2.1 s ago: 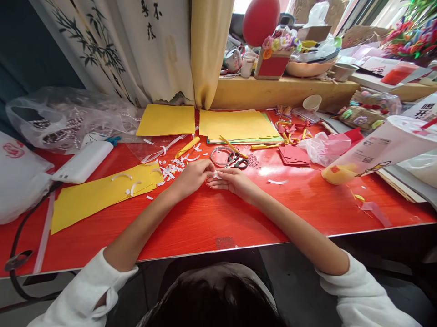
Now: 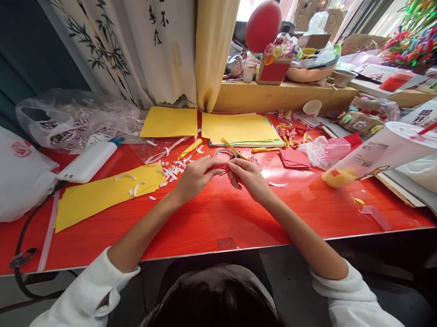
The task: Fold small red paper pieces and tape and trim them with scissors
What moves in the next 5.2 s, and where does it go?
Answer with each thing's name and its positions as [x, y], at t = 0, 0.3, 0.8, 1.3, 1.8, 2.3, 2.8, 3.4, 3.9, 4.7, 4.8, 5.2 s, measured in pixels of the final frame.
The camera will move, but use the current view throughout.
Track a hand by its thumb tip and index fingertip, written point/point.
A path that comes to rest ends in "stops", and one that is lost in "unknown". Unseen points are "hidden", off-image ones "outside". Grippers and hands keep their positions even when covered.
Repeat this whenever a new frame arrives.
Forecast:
left hand: [223, 171]/[226, 165] [225, 173]/[225, 164] [225, 173]/[223, 165] [223, 172]/[222, 165] [224, 171]/[221, 161] [218, 163]/[222, 161] [221, 167]/[224, 162] [217, 165]/[222, 162] [219, 166]/[222, 162] [216, 159]/[220, 158] [216, 159]/[220, 157] [218, 159]/[225, 156]
right hand: [228, 163]/[228, 172] [230, 162]/[230, 172] [229, 163]/[229, 172] [229, 162]/[228, 171] [232, 161]/[227, 164] [227, 166]/[221, 166] [225, 168]/[220, 171] [224, 167]/[219, 171] [224, 168]/[220, 174] [229, 164]/[223, 170] [230, 162]/[225, 168] [232, 158]/[229, 165]

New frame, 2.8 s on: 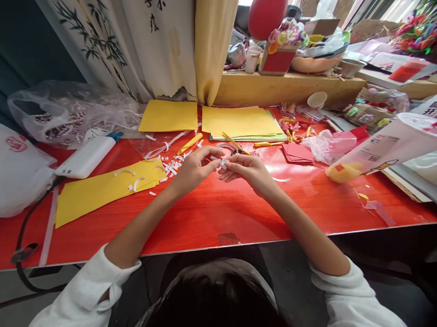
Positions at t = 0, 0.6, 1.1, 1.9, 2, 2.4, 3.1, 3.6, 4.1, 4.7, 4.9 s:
small red paper piece with white tape strips: [223, 164] [222, 162] [222, 163] [221, 158] [222, 158] [225, 154] [229, 155] [220, 154] [224, 161] [223, 164] [223, 164]
left hand: [223, 162]/[225, 156] [219, 159]/[223, 156] [220, 161]/[224, 157] [217, 154]/[221, 152] [217, 153]/[222, 151] [219, 153]/[226, 150] [227, 163]/[226, 151] [215, 150]/[214, 148] [219, 163]/[224, 159] [219, 168]/[225, 164] [219, 166]/[224, 163]
right hand: [227, 163]/[222, 166] [226, 162]/[220, 166] [225, 162]/[221, 168] [231, 158]/[224, 165] [232, 156]/[226, 163] [234, 152]/[231, 159] [235, 153]/[229, 162] [227, 163]/[220, 164] [228, 160]/[223, 170] [225, 164]/[220, 170] [225, 165]/[220, 170]

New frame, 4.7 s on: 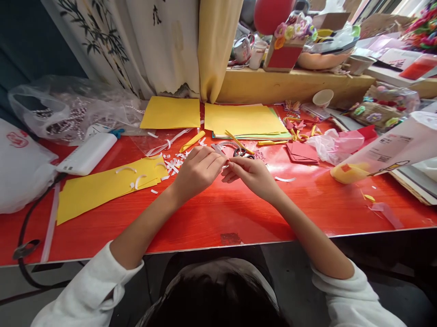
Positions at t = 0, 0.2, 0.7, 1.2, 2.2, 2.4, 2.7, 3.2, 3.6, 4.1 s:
small red paper piece with white tape strips: [227, 163] [226, 163] [228, 159] [228, 153] [225, 145] [225, 145] [229, 152] [229, 158] stops

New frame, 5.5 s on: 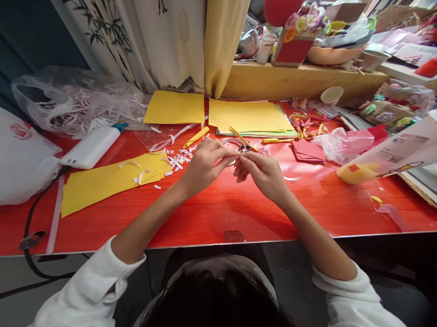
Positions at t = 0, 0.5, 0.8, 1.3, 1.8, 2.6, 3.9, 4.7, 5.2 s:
left hand: [234, 158]/[239, 154] [237, 162]/[235, 160] [235, 158]/[239, 155] [236, 163]/[236, 161] [235, 161]/[236, 161] [237, 162]/[236, 164] [239, 162]/[237, 167] [234, 150]/[238, 152] [239, 163]/[248, 152]
right hand: [241, 158]/[236, 168] [240, 159]/[238, 172] [241, 158]/[241, 172] [241, 158]/[243, 174] [241, 159]/[242, 173] [242, 159]/[242, 173] [248, 150]/[245, 160] [240, 157]/[241, 167] [244, 155]/[240, 165]

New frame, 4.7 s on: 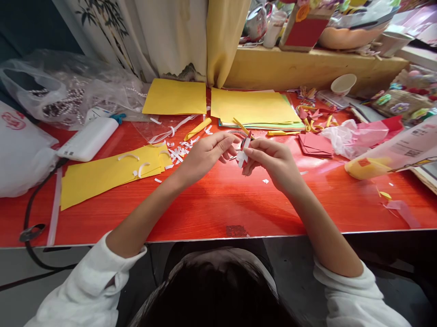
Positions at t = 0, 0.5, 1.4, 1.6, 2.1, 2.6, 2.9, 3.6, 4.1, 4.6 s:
small red paper piece with white tape strips: [244, 153] [246, 157] [241, 142] [241, 141] [243, 157] [244, 146] [245, 155] [229, 142] [242, 149] [242, 149]
left hand: [239, 141]/[242, 144] [244, 156]/[254, 144] [240, 157]/[243, 154] [237, 145]/[239, 146] [239, 145]/[240, 146] [238, 143]/[243, 140] [237, 142]/[238, 145] [218, 127]/[221, 136] [237, 149]/[239, 147] [237, 154]/[239, 154]
right hand: [245, 149]/[245, 160] [250, 146]/[245, 158] [249, 147]/[237, 141] [247, 146]/[244, 128] [243, 153]/[235, 154] [250, 145]/[245, 157] [250, 145]/[236, 156] stops

